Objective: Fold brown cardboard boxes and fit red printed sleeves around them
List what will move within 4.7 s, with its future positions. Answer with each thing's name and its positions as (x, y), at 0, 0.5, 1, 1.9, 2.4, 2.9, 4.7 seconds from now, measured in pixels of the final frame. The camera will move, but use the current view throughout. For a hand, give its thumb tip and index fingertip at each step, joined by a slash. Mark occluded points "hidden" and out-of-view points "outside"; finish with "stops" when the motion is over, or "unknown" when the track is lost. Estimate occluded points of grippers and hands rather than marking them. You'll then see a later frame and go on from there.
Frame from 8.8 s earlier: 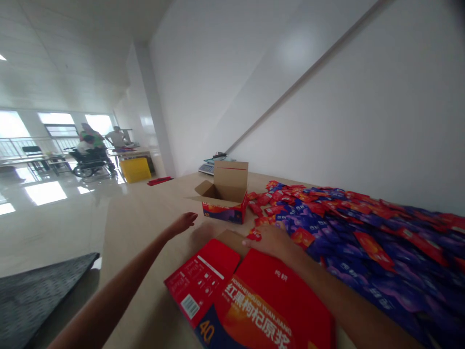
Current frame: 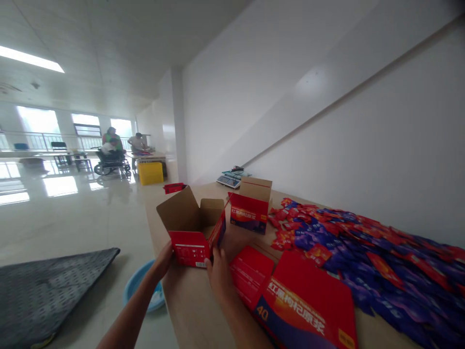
red printed cardboard box: (196, 233) (197, 232) (198, 231) (219, 220) (225, 210) (226, 205) (236, 200)
red printed cardboard box: (294, 294) (294, 294) (294, 294) (294, 294) (294, 294) (294, 294) (328, 320)
left hand: (181, 240)/(184, 241) (179, 258)/(176, 252) (187, 266)/(183, 258) (199, 234)/(198, 236) unknown
right hand: (211, 261)/(214, 242) (223, 261)/(214, 253) unknown

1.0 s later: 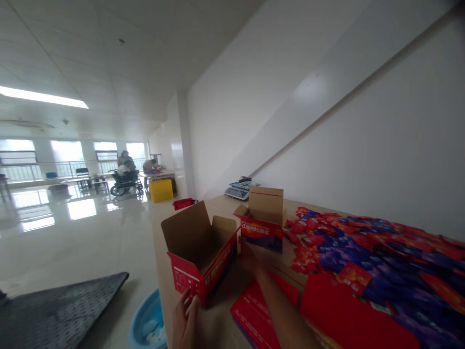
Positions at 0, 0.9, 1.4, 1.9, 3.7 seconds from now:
red printed cardboard box: (203, 255) (227, 238) (234, 226) (235, 220) (245, 214)
red printed cardboard box: (320, 315) (320, 315) (320, 315) (320, 315) outside
left hand: (193, 298)/(190, 287) (206, 256)/(206, 258) unknown

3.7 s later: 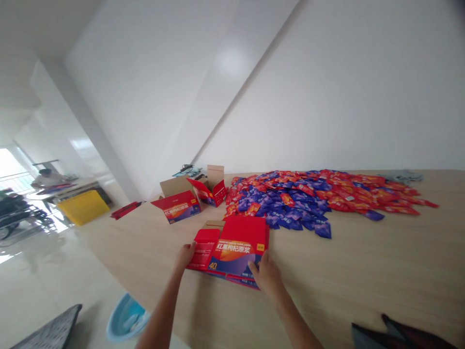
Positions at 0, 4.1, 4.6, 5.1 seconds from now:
red printed cardboard box: (231, 250) (331, 318) (311, 312) (302, 296)
right hand: (253, 261)/(263, 251) (335, 346)/(337, 344) unknown

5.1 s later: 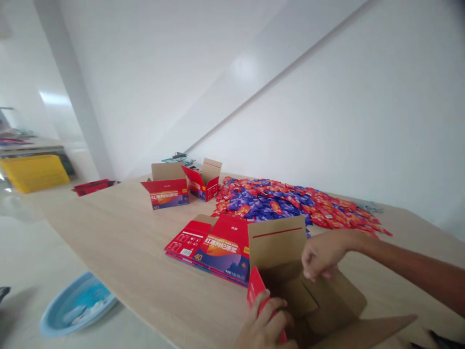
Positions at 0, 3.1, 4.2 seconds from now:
red printed cardboard box: (298, 291) (186, 202) (179, 198)
left hand: (297, 346)/(291, 332) (162, 206)/(164, 209) (167, 214)/(162, 212)
right hand: (310, 285)/(316, 285) (204, 215)/(205, 205) (200, 210)/(203, 204)

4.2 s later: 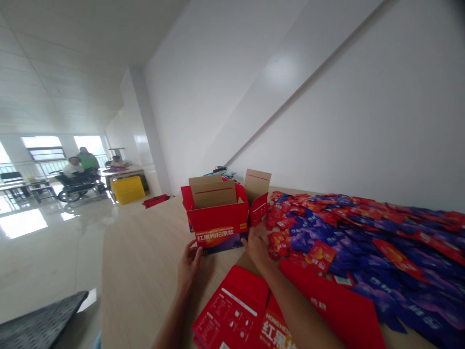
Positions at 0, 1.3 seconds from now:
left hand: (203, 246)/(198, 240) (223, 263)/(224, 265)
right hand: (246, 240)/(250, 231) (246, 308)/(249, 281)

